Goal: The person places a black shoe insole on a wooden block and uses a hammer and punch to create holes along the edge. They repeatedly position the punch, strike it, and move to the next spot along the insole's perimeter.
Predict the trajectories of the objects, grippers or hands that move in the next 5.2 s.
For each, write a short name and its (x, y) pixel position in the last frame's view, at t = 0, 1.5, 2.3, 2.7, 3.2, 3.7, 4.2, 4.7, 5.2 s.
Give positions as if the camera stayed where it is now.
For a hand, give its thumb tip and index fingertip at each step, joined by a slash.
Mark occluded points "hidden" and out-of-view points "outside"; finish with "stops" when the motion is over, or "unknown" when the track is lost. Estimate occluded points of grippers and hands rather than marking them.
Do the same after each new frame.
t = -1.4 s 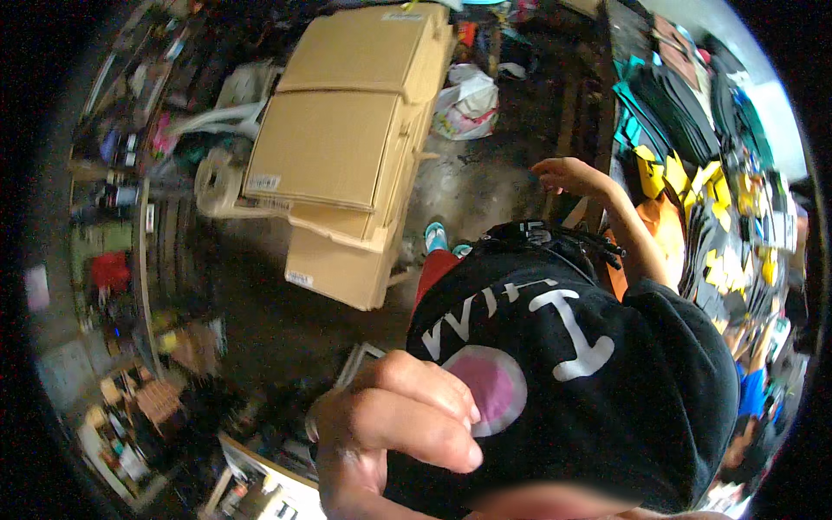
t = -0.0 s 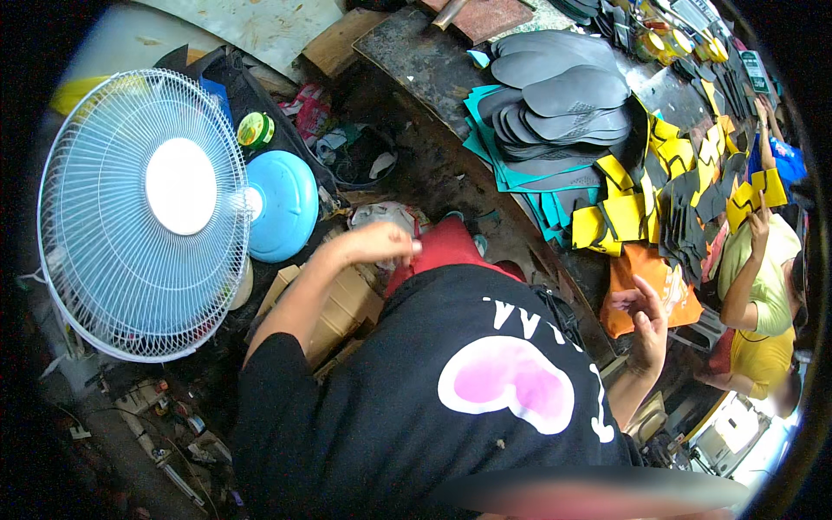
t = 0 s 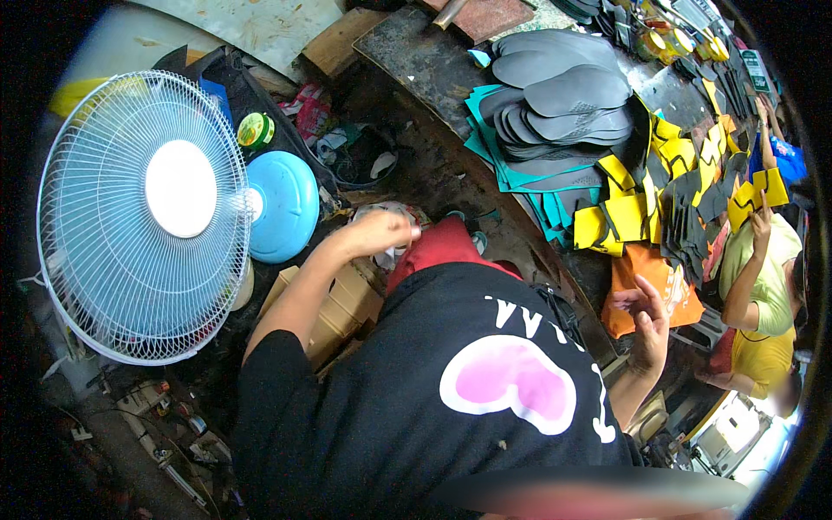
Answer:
claw hammer with wooden handle: (449, 12) (449, 12) (474, 9) (474, 11) (474, 14) (486, 22) (489, 11) (486, 14) (504, 16)
metal hole punch: hidden outside outside outside (534, 18) outside outside outside outside
black shoe insole: hidden outside outside outside outside outside outside (567, 8) (593, 8)
left hand: (416, 237)/(404, 243) (452, 17)/outside (448, 18)/outside (498, 1)/outside (522, 20)/(527, 13) outside outside outside outside
right hand: (643, 316)/(637, 274) (439, 45)/(460, 8) (470, 35)/(487, 14) (467, 45)/(489, 21) (470, 33)/(487, 18) (471, 42)/(498, 27) (478, 16)/(506, 15) (467, 31)/(493, 21) (480, 24)/(493, 35)

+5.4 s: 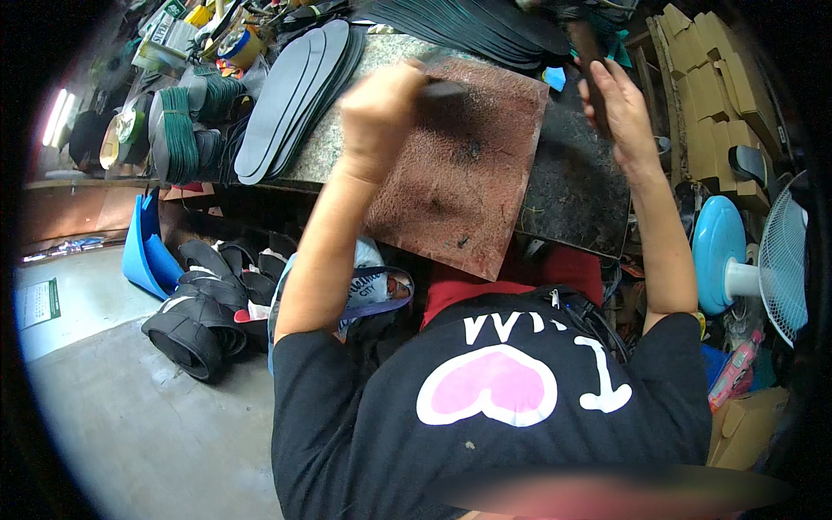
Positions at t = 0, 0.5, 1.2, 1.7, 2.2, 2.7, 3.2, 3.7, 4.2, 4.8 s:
claw hammer with wooden handle: (584, 42) (574, 62) (581, 54) (549, 86) (547, 81) (543, 74) (534, 85) (548, 97) (538, 75) (528, 83)
metal hole punch: (439, 88) (359, 77) (360, 23) (359, 65) (367, 54) (388, 50) (388, 51) (386, 59) (389, 49) (378, 48)
black shoe insole: (353, 54) (457, 99) (473, 88) (464, 114) (467, 96) (480, 95) (475, 108) (473, 107) (479, 103) (469, 100)
left hand: (403, 87)/(416, 75) (373, 99)/(352, 91) (396, 42)/(374, 40) (389, 84)/(367, 83) (393, 69)/(372, 70) (399, 41)/(403, 40) (401, 44)/(390, 43) (399, 52)/(387, 54) (406, 44)/(394, 43) (391, 41)/(385, 42)
right hand: (593, 66)/(580, 70) (583, 82)/(568, 81) (591, 79)/(571, 81) (563, 112)/(548, 113) (566, 110)/(565, 107) (558, 97)/(560, 87) (553, 111)/(560, 91) (546, 137)/(563, 108) (551, 103)/(561, 78) (544, 107)/(546, 82)

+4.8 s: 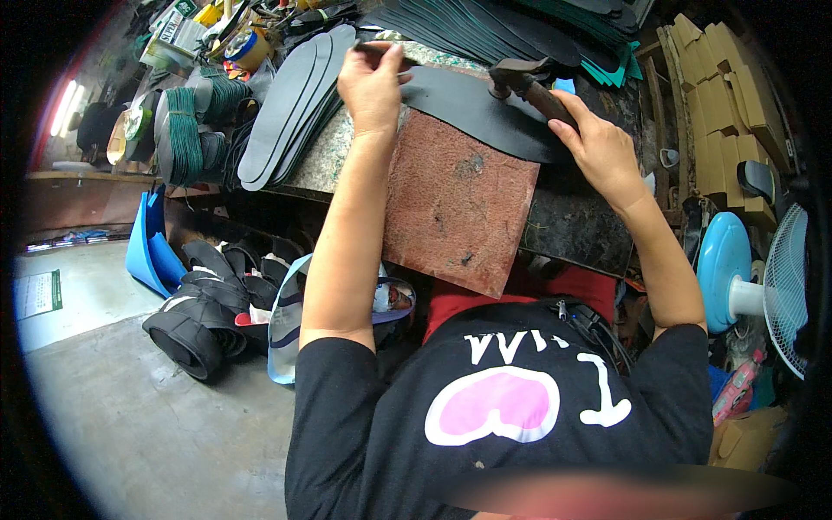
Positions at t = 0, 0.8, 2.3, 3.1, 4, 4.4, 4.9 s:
claw hammer with wooden handle: (537, 95) (503, 44) (548, 53) (554, 50) (551, 43) (559, 96) (557, 96)
metal hole punch: (385, 55) (448, 46) (430, 60) (443, 57) (491, 58) (389, 50) (425, 59)
black shoe insole: (476, 112) (495, 112) stops
left hand: (398, 48)/(392, 49) (455, 58)/(440, 50) (445, 55)/(440, 57) (462, 58)/(455, 57) (500, 71)/(486, 58) (401, 39)/(396, 40) (442, 55)/(434, 56)
right hand: (552, 121)/(556, 94) (528, 77)/(520, 36) (568, 84)/(565, 41) (579, 88)/(578, 45) (593, 92)/(597, 41) (572, 122)/(571, 86) (571, 121)/(571, 85)

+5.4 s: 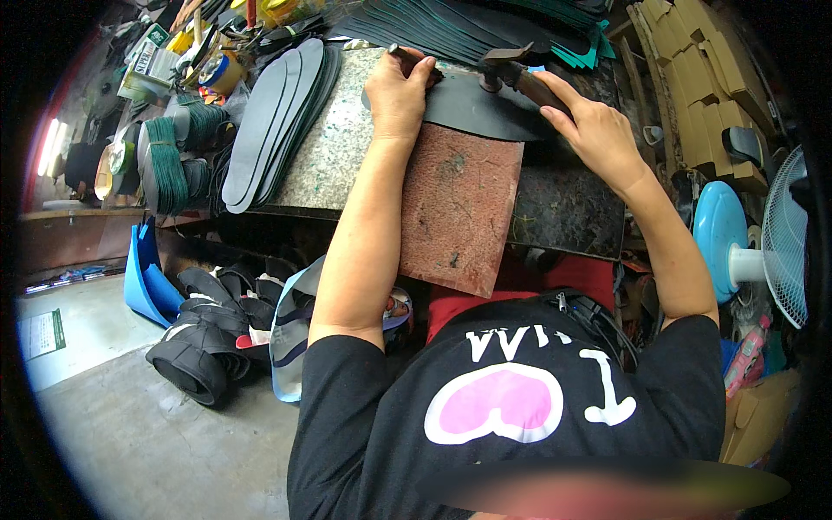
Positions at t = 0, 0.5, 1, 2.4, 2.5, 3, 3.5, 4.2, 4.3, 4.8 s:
claw hammer with wooden handle: (526, 83) (528, 83) (527, 84) (652, 29) (527, 48) (533, 85) (534, 21) (516, 50) (522, 19) (529, 75)
metal hole punch: (412, 61) (361, 50) (390, 65) (449, 53) (461, 55) (363, 52) (389, 63) stops
left hand: (430, 58)/(423, 58) (376, 37)/(373, 38) (403, 58)/(397, 58) (468, 64)/(453, 59) (472, 65)/(456, 59) (378, 43)/(376, 45) (403, 60)/(393, 63) (411, 57)/(407, 62) (417, 57)/(408, 60) (397, 51)/(399, 54)
right hand: (545, 108)/(541, 71) (545, 107)/(541, 71) (544, 107)/(540, 71) (617, 48)/outside (556, 83)/(543, 32) (550, 109)/(545, 73) (567, 58)/(556, 10) (535, 74)/(525, 30) (552, 59)/(546, 5) (548, 99)/(542, 66)

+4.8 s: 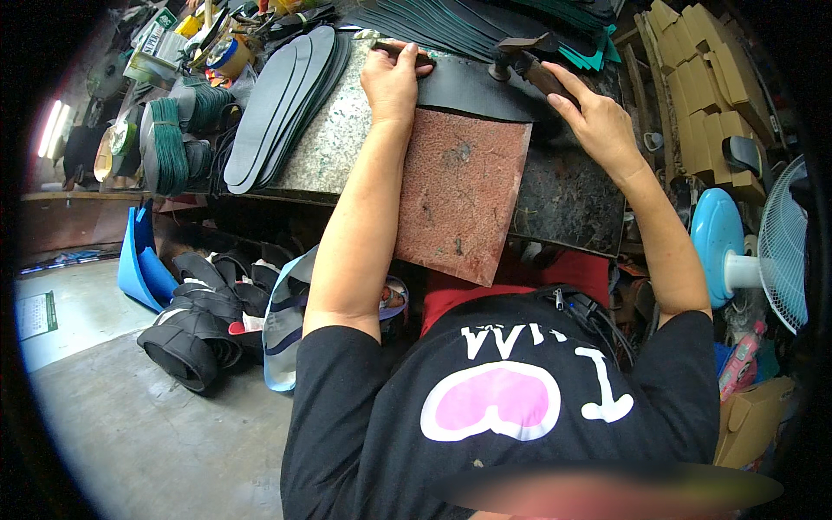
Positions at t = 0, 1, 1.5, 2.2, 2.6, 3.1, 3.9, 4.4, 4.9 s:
claw hammer with wooden handle: (536, 73) (539, 75) (540, 64) (616, 34) (536, 65) (531, 74) (537, 74) (579, 31) (514, 50)
metal hole punch: (402, 53) (418, 52) (429, 45) (436, 49) (449, 47) (399, 59) (407, 55) (397, 54) (452, 45)
left hand: (407, 42)/(409, 46) (429, 44)/(429, 49) (445, 47)/(441, 51) (458, 51)/(448, 51) (459, 45)/(450, 47) (413, 52)/(409, 55) (419, 48)/(419, 51) (414, 45)/(416, 49) (453, 55)/(441, 50)
right hand: (553, 97)/(550, 64) (554, 97)/(550, 66) (559, 91)/(555, 56) (615, 70)/(615, 22) (554, 90)/(550, 55) (546, 94)/(541, 59) (552, 96)/(546, 60) (584, 54)/(587, 3) (545, 76)/(543, 32)

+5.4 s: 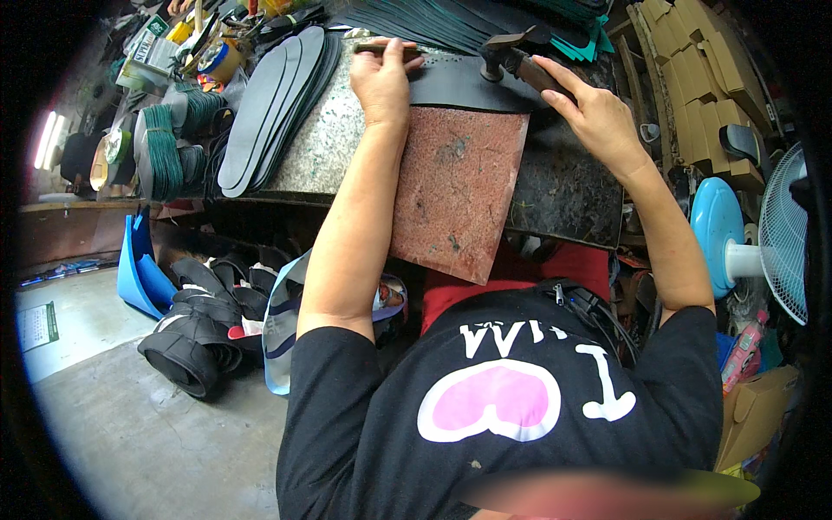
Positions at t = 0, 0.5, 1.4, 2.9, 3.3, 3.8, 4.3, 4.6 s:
claw hammer with wooden handle: (528, 70) (510, 21) (576, 14) (518, 51) (524, 39) (531, 71) (599, 20) (527, 37)
metal hole punch: (385, 49) (448, 37) (416, 45) (407, 44) (405, 47) (404, 50) (415, 47) (449, 42)
left hand: (406, 39)/(409, 42) (455, 51)/(438, 48) (437, 43)/(430, 47) (424, 46)/(417, 47) (428, 46)/(418, 48) (413, 39)/(417, 43) (436, 44)/(430, 46) (460, 51)/(444, 44)
right hand: (547, 96)/(540, 61) (546, 51)/(542, 3) (588, 44)/outside (534, 82)/(529, 43) (553, 70)/(545, 27) (550, 96)/(544, 61) (608, 57)/(605, 4) (542, 74)/(537, 32)

